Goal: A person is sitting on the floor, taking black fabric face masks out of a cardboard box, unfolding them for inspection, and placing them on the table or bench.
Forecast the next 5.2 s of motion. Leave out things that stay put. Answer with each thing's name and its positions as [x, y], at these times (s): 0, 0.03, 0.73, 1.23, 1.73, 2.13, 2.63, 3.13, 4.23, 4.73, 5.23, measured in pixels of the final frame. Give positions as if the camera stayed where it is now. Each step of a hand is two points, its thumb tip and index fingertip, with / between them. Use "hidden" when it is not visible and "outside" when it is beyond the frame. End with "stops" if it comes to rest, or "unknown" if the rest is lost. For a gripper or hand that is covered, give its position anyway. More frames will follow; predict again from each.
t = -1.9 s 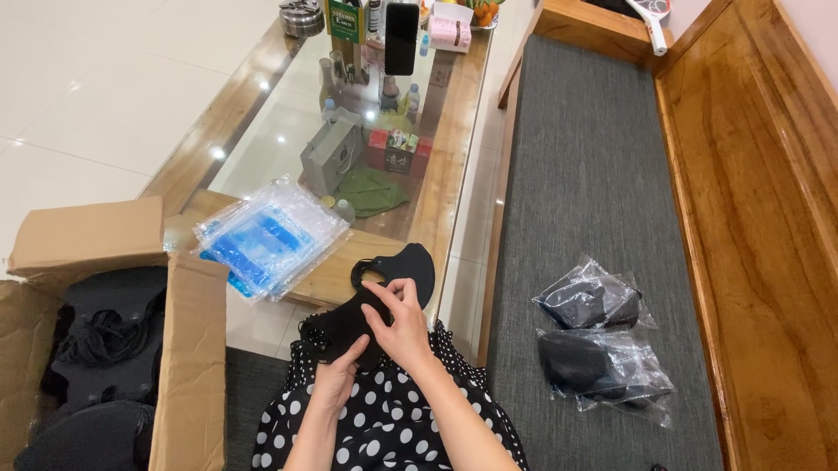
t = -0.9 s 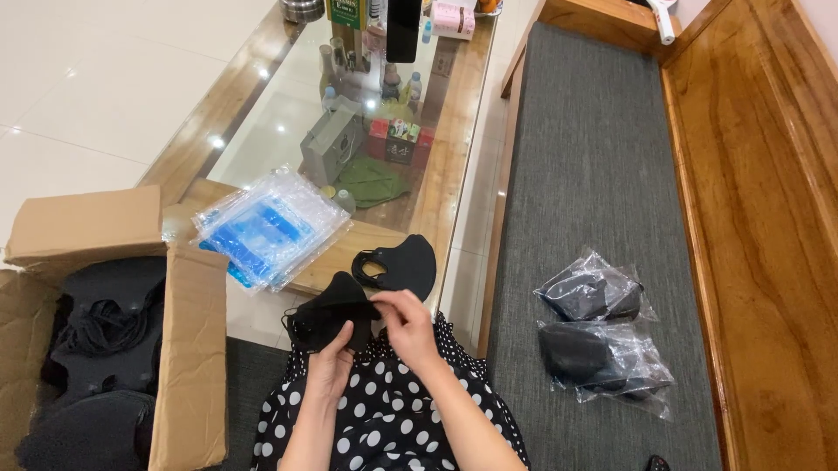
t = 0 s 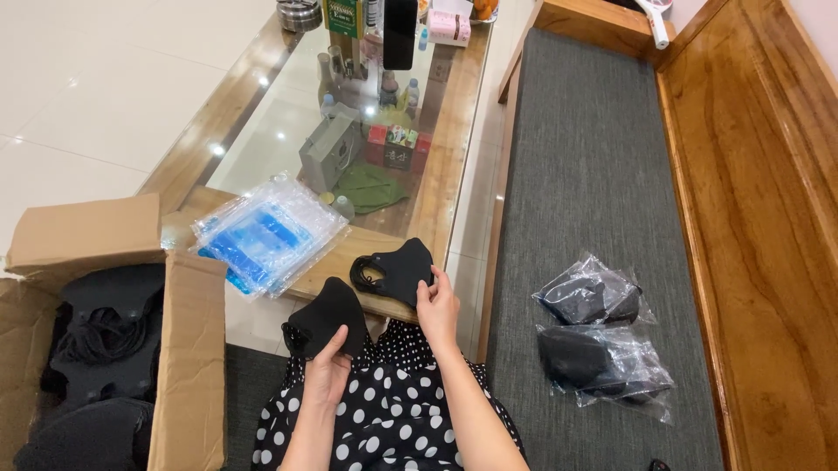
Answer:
black fabric face mask: hidden hidden hidden hidden hidden hidden [336, 314] [380, 273] [405, 271] stops
left hand: [342, 334]/[337, 320] [342, 335]/[338, 321] [340, 333]/[335, 317] [355, 337]/[348, 319] [362, 342]/[356, 324] [361, 341]/[356, 324] [347, 334]/[340, 318] [339, 334]/[333, 320] [341, 334]/[337, 320] stops
right hand: [423, 286]/[431, 270] [423, 286]/[431, 269] [421, 285]/[424, 269] [390, 292]/[387, 278] [369, 306]/[367, 283] [366, 311]/[368, 303] [359, 329]/[359, 316] [405, 283]/[406, 275] [419, 284]/[429, 267] [411, 286]/[419, 269] [398, 289]/[402, 273]

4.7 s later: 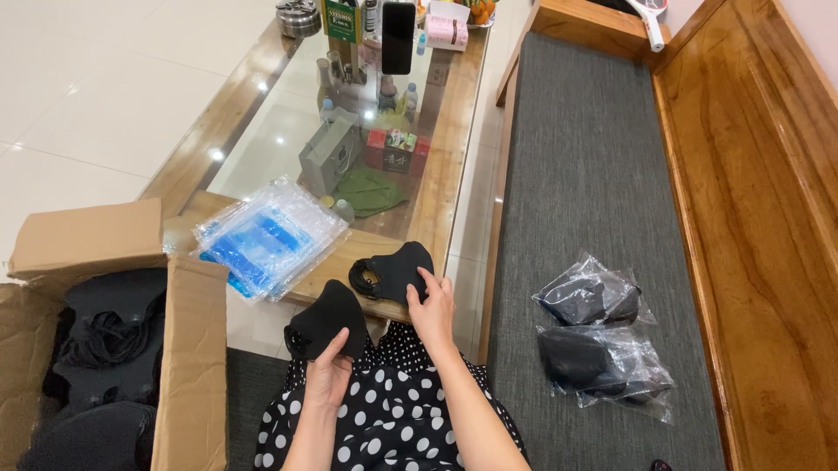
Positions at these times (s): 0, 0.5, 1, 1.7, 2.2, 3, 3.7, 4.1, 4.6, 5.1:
black fabric face mask: hidden hidden hidden [344, 310] [391, 269] [402, 271] [403, 272] [412, 267] stops
left hand: [343, 336]/[339, 324] [347, 337]/[342, 322] [365, 345]/[358, 330] [351, 340]/[344, 323] [341, 337]/[335, 322] [345, 338]/[340, 326] [345, 336]/[340, 321] [360, 343]/[357, 327] [362, 344]/[358, 328] [350, 338]/[344, 322]
right hand: [411, 288]/[419, 271] [398, 291]/[402, 275] [367, 313]/[362, 299] [362, 329]/[362, 317] [412, 287]/[410, 284] [411, 288]/[422, 265] [409, 291]/[418, 273] [371, 305]/[374, 278] [366, 315]/[367, 306] [365, 327]/[366, 314]

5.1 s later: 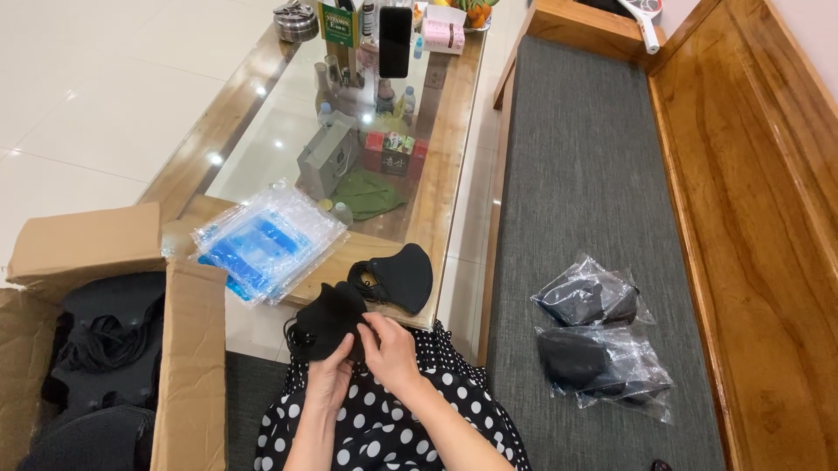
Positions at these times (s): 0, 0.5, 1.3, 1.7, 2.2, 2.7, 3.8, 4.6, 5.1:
stack of black face masks: [321, 327] [323, 328] [331, 325] [332, 327] [340, 334] [338, 353] [346, 352] [332, 336] [335, 330]
black fabric face mask: [342, 311] [377, 277] [401, 273] [399, 275] [400, 280] [399, 287] [405, 280] [405, 280] hidden
black fabric face mask: hidden hidden hidden hidden hidden hidden hidden [363, 325] [411, 275]
left hand: [349, 341]/[342, 325] [340, 340]/[335, 326] [346, 339]/[345, 327] [347, 343]/[349, 330] [355, 347]/[366, 333] [358, 364]/[363, 343] [373, 368]/[370, 352] [358, 345]/[361, 337] [351, 341]/[359, 325]
right hand: [363, 330]/[364, 317] [401, 294]/[400, 290] [417, 289]/[424, 279] [417, 291]/[421, 281] [417, 293]/[421, 286] [416, 303]/[427, 286] [375, 332]/[376, 310] [378, 332]/[373, 322] [423, 292]/[427, 283]

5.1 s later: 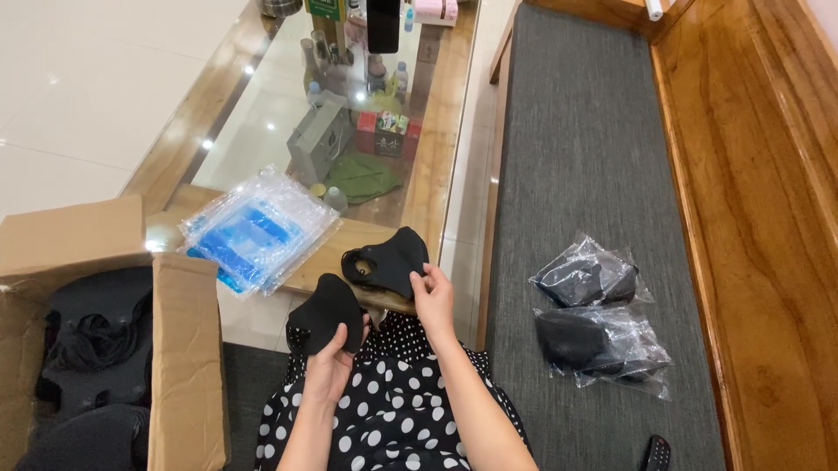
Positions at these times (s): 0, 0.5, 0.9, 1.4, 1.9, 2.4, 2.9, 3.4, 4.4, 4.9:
black fabric face mask: hidden hidden hidden hidden hidden hidden [342, 303] [378, 267] [394, 266] [396, 264]
left hand: [342, 328]/[350, 312] [352, 332]/[355, 313] [350, 330]/[357, 318] [353, 330]/[361, 321] [362, 339]/[358, 320] [364, 340]/[359, 322] [352, 333]/[352, 319] [339, 330]/[351, 318] stops
right hand: [415, 277]/[419, 268] [410, 279]/[420, 258] [409, 278]/[413, 262] [396, 286]/[396, 271] [370, 304]/[367, 282] [364, 307]/[366, 300] [364, 323]/[363, 309] [402, 278]/[402, 268] [411, 277]/[417, 261] [417, 276]/[422, 258]

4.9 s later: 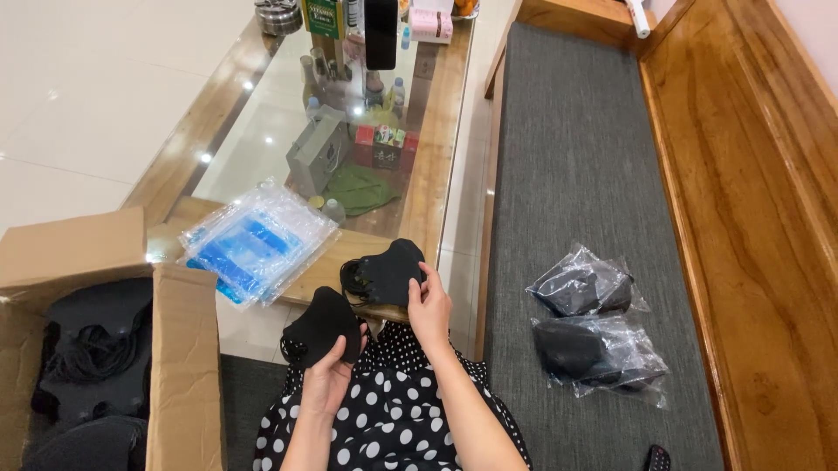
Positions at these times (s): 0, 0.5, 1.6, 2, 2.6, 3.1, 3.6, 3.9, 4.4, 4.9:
black fabric face mask: hidden hidden hidden hidden [339, 312] [346, 311] [392, 275] [393, 273] [392, 274] [402, 265]
left hand: [342, 340]/[351, 325] [345, 341]/[348, 322] [358, 351]/[363, 345] [361, 352]/[361, 335] [347, 342]/[348, 329] [347, 343]/[349, 329] [342, 341]/[347, 323] [347, 343]/[351, 325] [347, 342]/[351, 325] [357, 350]/[358, 339]
right hand: [415, 284]/[420, 266] [404, 288]/[413, 270] [362, 314]/[358, 295] [362, 315]/[355, 293] [359, 332]/[358, 317] [376, 311]/[374, 300] [412, 286]/[418, 273] [410, 288]/[419, 265] [410, 289]/[408, 273] [360, 314]/[358, 289]

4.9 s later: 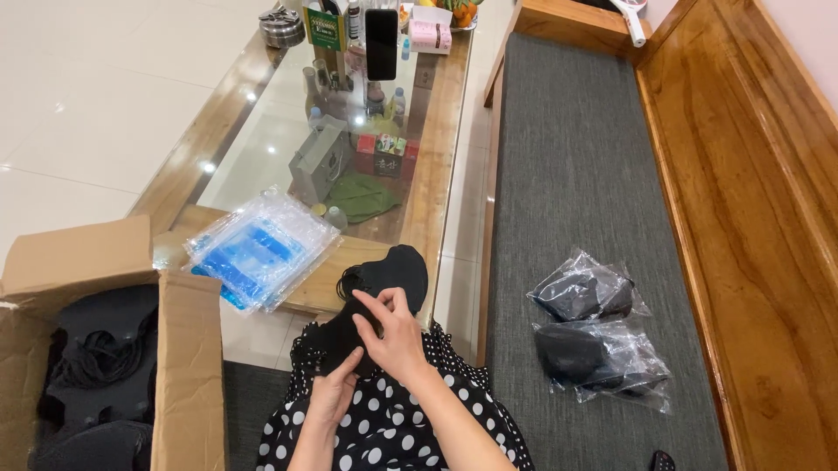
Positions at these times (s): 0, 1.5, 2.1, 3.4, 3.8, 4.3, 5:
black fabric face mask: hidden [355, 301] [391, 279] stops
left hand: [356, 357]/[357, 345] [342, 347]/[344, 329] [337, 345]/[350, 332] [354, 355]/[355, 341] [355, 356]/[358, 347] [352, 352]/[353, 341] [357, 352]/[357, 338]
right hand: [358, 320]/[356, 295] [382, 306]/[381, 296] [411, 288]/[417, 278] [363, 317]/[372, 288] [362, 331]/[361, 299] [360, 332]/[358, 303] [355, 327]/[356, 290]

